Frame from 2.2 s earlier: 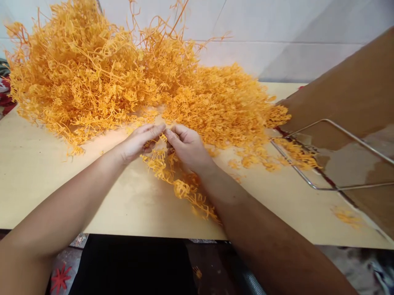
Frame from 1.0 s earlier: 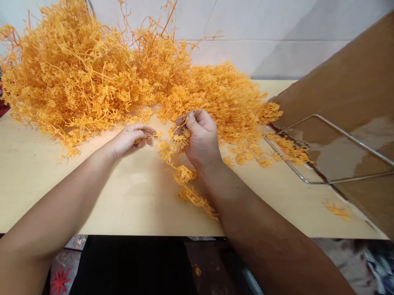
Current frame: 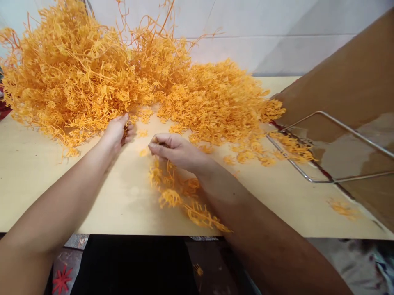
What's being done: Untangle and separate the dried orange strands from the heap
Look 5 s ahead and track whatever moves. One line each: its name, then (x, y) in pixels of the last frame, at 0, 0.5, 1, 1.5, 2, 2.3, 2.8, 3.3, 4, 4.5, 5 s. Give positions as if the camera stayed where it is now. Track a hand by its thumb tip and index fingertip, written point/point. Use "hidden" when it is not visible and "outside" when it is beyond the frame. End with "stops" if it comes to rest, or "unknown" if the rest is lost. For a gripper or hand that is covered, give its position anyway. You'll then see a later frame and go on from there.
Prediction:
orange branching strand: (175, 187) (175, 178) (197, 174) (180, 180) (179, 166) (175, 183) (176, 195) (175, 190) (180, 190) (182, 191) (177, 186)
left hand: (132, 114)/(129, 122) (163, 133)/(149, 143) (161, 130)/(153, 139) (178, 142)/(170, 148) (155, 122)/(147, 133) (148, 119)/(145, 129) (146, 117)/(145, 128) (149, 120)/(145, 126) (150, 121)/(151, 120) (150, 128)/(145, 131) unknown
right hand: (146, 146)/(158, 155) (153, 129)/(167, 140) (178, 105)/(188, 132) (165, 115)/(176, 131) (190, 97)/(187, 131) (145, 155)/(156, 142) (133, 165)/(142, 155) (138, 149)/(143, 149) (148, 144)/(150, 141) (150, 143)/(153, 146) (157, 139)/(157, 140)

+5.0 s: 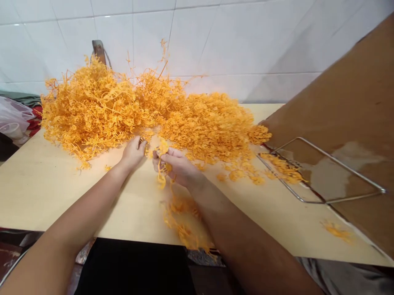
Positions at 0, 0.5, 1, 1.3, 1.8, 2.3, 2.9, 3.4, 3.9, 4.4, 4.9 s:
orange branching strand: (172, 197) (182, 171) (179, 187) (179, 194) (183, 197) (183, 194) (181, 196) (182, 194) (186, 176) (182, 176) (186, 175)
right hand: (157, 157)/(158, 158) (171, 141)/(175, 150) (164, 154)/(163, 152) (161, 159)/(162, 158) (165, 151)/(166, 154) (163, 148)/(165, 153) (164, 149)/(167, 156) (162, 144)/(165, 155) (200, 122)/(200, 144) (186, 131)/(189, 142) (190, 131)/(194, 142)

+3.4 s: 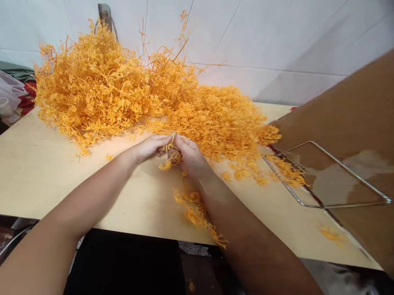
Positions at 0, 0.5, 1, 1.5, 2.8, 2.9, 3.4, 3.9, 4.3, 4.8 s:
orange branching strand: (186, 188) (192, 170) (187, 170) (192, 169) (191, 168) (190, 168) (190, 166) (191, 167) (189, 171) (184, 170)
left hand: (175, 137)/(174, 147) (184, 145)/(186, 152) (175, 149)/(177, 144) (187, 139)/(183, 148) (164, 127)/(165, 124) (174, 135)/(175, 137) (169, 141)/(169, 144) (156, 132)/(152, 131) (176, 142)/(178, 147) (180, 144)/(176, 147)
right hand: (171, 134)/(171, 147) (217, 112)/(211, 137) (198, 122)/(198, 134) (202, 121)/(204, 134) (202, 118)/(196, 129) (199, 119)/(196, 128) (193, 121)/(195, 128) (202, 119)/(195, 127) (198, 120)/(185, 133) (188, 125)/(180, 133)

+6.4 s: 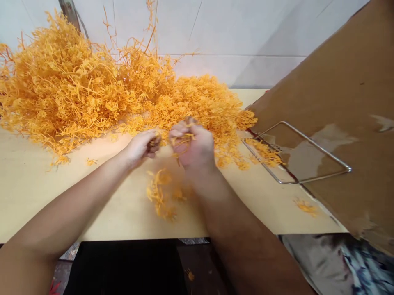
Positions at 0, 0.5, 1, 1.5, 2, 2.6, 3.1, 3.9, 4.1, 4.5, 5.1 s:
orange branching strand: (167, 162) (196, 136) (179, 161) (152, 148) (151, 144) (153, 146) (143, 168) (150, 149) (150, 150) (149, 143) (149, 148)
left hand: (156, 135)/(150, 141) (143, 138)/(147, 120) (166, 166)/(164, 150) (153, 136)/(153, 132) (144, 130)/(145, 135) (143, 132)/(138, 139) (117, 120)/(121, 128) (159, 144)/(149, 148) (156, 146)/(152, 146) (145, 129)/(145, 134) (153, 145)/(148, 140)
right hand: (189, 117)/(198, 122) (218, 102)/(212, 112) (203, 106)/(202, 115) (144, 151)/(149, 146) (151, 141)/(156, 137) (153, 140)/(160, 137) (141, 157)/(147, 154) (153, 136)/(160, 138) (155, 136)/(161, 137) (152, 132)/(163, 134) (137, 150)/(145, 150)

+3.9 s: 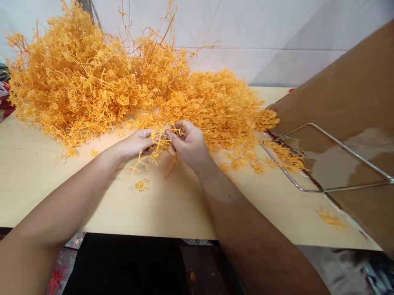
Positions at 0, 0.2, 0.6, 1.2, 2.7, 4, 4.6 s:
orange branching strand: (160, 145) (160, 146) (159, 139) (159, 143) (159, 142) (168, 143) (168, 138)
left hand: (171, 140)/(159, 144) (166, 142)/(163, 142) (155, 124)/(155, 129) (163, 141)/(158, 135) (164, 132)/(157, 136) (159, 130)/(152, 137) (155, 130)/(155, 119)
right hand: (164, 132)/(172, 134) (166, 131)/(173, 133) (164, 127)/(175, 130) (148, 145)/(156, 146) (150, 142)/(161, 148) (163, 137)/(170, 141) (168, 131)/(172, 130)

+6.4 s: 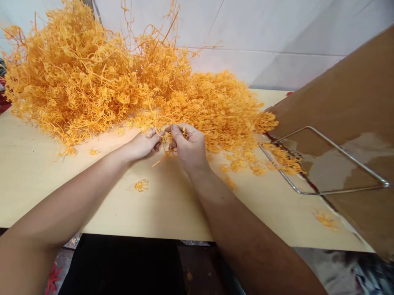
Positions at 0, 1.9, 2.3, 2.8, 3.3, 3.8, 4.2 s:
orange branching strand: (165, 138) (195, 153) (200, 144) (157, 153) (148, 157) (177, 133) (172, 130)
left hand: (165, 133)/(160, 142) (162, 136)/(158, 138) (164, 138)/(159, 141) (160, 133)/(155, 135) (147, 126)/(144, 127) (147, 125)/(148, 123) (160, 126)/(157, 128)
right hand: (171, 125)/(168, 133) (206, 103)/(195, 140) (224, 108)/(211, 141) (151, 148)/(161, 156) (143, 161)/(154, 168) (171, 130)/(175, 136) (170, 127)/(176, 136)

